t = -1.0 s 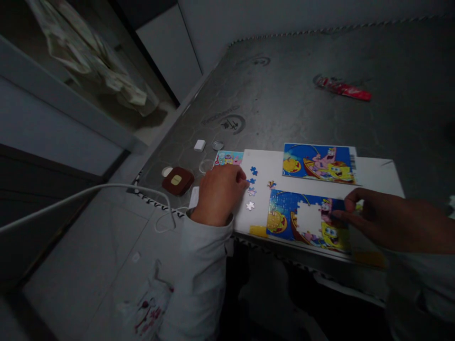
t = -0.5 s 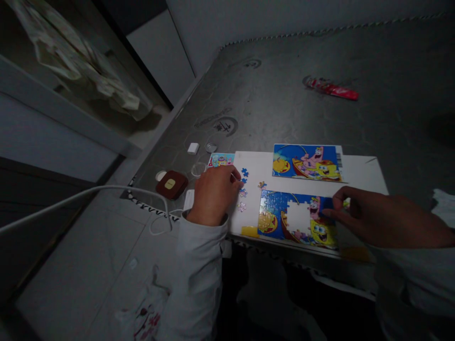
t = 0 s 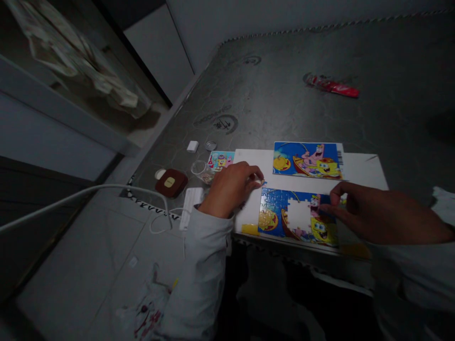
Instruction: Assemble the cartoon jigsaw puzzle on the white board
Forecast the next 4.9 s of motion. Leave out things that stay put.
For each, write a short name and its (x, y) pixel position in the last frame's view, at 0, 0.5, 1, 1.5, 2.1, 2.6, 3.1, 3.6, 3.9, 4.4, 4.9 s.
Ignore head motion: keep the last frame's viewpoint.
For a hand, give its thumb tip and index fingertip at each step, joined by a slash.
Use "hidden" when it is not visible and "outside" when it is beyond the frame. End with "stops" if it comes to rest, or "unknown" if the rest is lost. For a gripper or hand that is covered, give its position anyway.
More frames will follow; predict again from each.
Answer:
left hand: (258, 184)/(261, 180) (241, 202)/(238, 197) (241, 207)/(241, 202) (259, 184)/(264, 181) (256, 180)/(264, 178) (255, 182)/(257, 181) (254, 180)/(255, 180) (252, 180)/(255, 180) (253, 180)/(255, 179) (254, 180)/(254, 179) (246, 177)/(246, 175)
right hand: (319, 206)/(336, 210) (317, 205)/(334, 208) (317, 205)/(333, 208) (325, 206)/(339, 206) (334, 203)/(349, 205) (366, 207)/(372, 208) unknown

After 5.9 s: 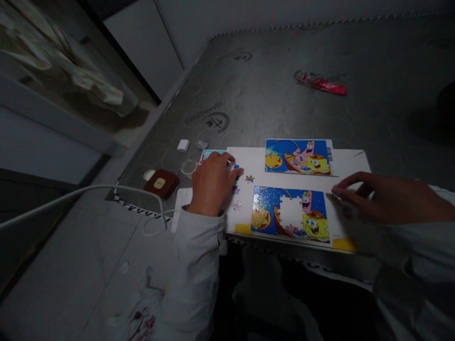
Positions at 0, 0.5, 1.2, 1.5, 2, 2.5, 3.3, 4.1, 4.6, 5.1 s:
blue jigsaw piece: (236, 168) (238, 166) (290, 193) (290, 193) (296, 199) (297, 199) (298, 199) (298, 200) (285, 199) (285, 198)
left hand: (237, 171)/(232, 164) (236, 171)/(239, 165) (286, 195)/(292, 193) (286, 194)/(291, 192) (292, 198)/(295, 197) (292, 200)/(293, 197) (294, 199)/(289, 194) (298, 206)/(296, 197) (284, 195)/(285, 196) (280, 195)/(282, 195)
right hand: (339, 193)/(340, 193) (329, 193)/(334, 195) (320, 195)/(324, 195) (316, 196)/(321, 196) (301, 201)/(307, 199) (302, 201)/(308, 198) (300, 201)/(307, 200) stops

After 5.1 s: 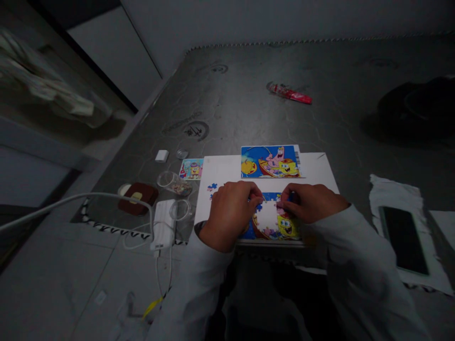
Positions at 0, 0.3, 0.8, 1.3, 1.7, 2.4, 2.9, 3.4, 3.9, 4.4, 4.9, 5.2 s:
blue jigsaw piece with a pink edge: (213, 187) (213, 187) (213, 187) (213, 187) (213, 187) (214, 187) (212, 186) (216, 179) (234, 187) (251, 200) (259, 198) (265, 197)
left hand: (258, 199)/(260, 198) (258, 201)/(255, 197) (238, 192)/(236, 191) (208, 188)/(208, 189) (204, 190)/(205, 187) (209, 191)/(209, 188) (208, 190)/(210, 185) (214, 184)/(218, 177) (231, 189)/(236, 180) (243, 197)/(250, 185) (257, 208)/(260, 191) (265, 204)/(264, 199)

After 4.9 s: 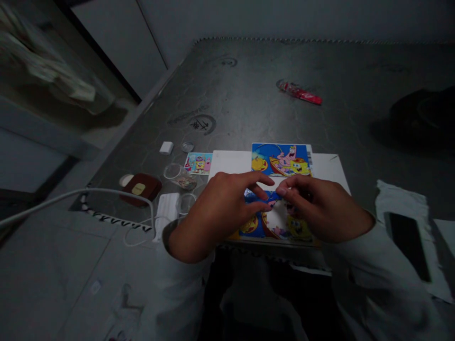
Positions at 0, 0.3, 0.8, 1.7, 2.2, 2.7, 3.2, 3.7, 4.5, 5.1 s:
blue jigsaw piece with a pink edge: (273, 196) (278, 196) (284, 201) (283, 202) (283, 202) (283, 202) (283, 202) hidden hidden hidden
yellow, brown and pink jigsaw piece: (236, 182) (236, 182) (236, 182) (236, 182) (236, 182) (238, 182) (243, 182) (273, 213) (271, 217) (273, 206)
left hand: (269, 206)/(274, 189) (277, 203)/(276, 197) (279, 201)/(279, 204) (271, 196)/(266, 204) (221, 179)/(216, 185) (236, 184)/(235, 181) (240, 185)/(241, 184) (268, 214)/(272, 212) (265, 210)/(263, 213) (270, 207)/(270, 206)
right hand: (279, 188)/(278, 196) (280, 189)/(278, 195) (290, 200)/(293, 200) (290, 197)/(292, 196) (290, 195)/(293, 190) (292, 190)/(297, 189) (288, 194)/(292, 196) (277, 212)/(278, 215) (276, 216)/(276, 221) (274, 207)/(278, 212)

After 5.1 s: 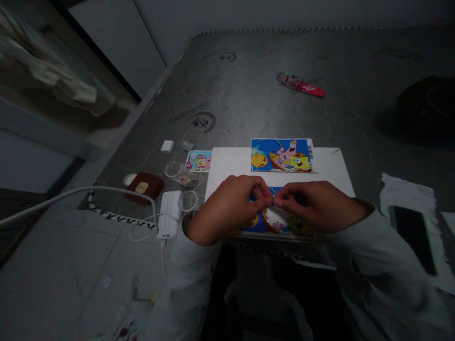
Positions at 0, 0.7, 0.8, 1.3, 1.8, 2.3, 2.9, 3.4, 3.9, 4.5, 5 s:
yellow, brown and pink jigsaw piece: (273, 202) (271, 218) (271, 218) (271, 216) (273, 200) (273, 202) (275, 199) stops
left hand: (269, 202)/(269, 202) (259, 211)/(255, 212) (259, 210)/(254, 212) (257, 207)/(254, 211) (268, 200)/(269, 199) (267, 207)/(265, 205) (271, 195)/(271, 197) (268, 205)/(270, 205) (272, 196)/(273, 197) (273, 198)/(278, 194) (276, 202)/(279, 194)
right hand: (274, 202)/(279, 207) (277, 216)/(278, 220) (277, 215)/(278, 219) (278, 212)/(278, 217) (278, 202)/(279, 207) (278, 199)/(279, 203) (276, 202)/(278, 206) (282, 202)/(282, 207) (282, 197)/(285, 210) (282, 198)/(285, 207) (285, 198)/(288, 210)

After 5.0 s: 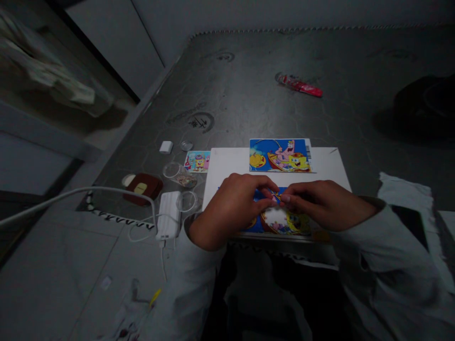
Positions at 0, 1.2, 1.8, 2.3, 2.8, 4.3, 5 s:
left hand: (274, 202)/(278, 194) (267, 198)/(277, 193) (270, 197)/(276, 195) (268, 200)/(273, 196) (274, 196)/(275, 196) (270, 196)/(271, 195) (267, 206)/(265, 208)
right hand: (283, 197)/(287, 210) (278, 199)/(280, 203) (280, 200)/(282, 204) (278, 201)/(283, 204) (274, 204)/(279, 205) (278, 202)/(280, 206) (279, 201)/(282, 205)

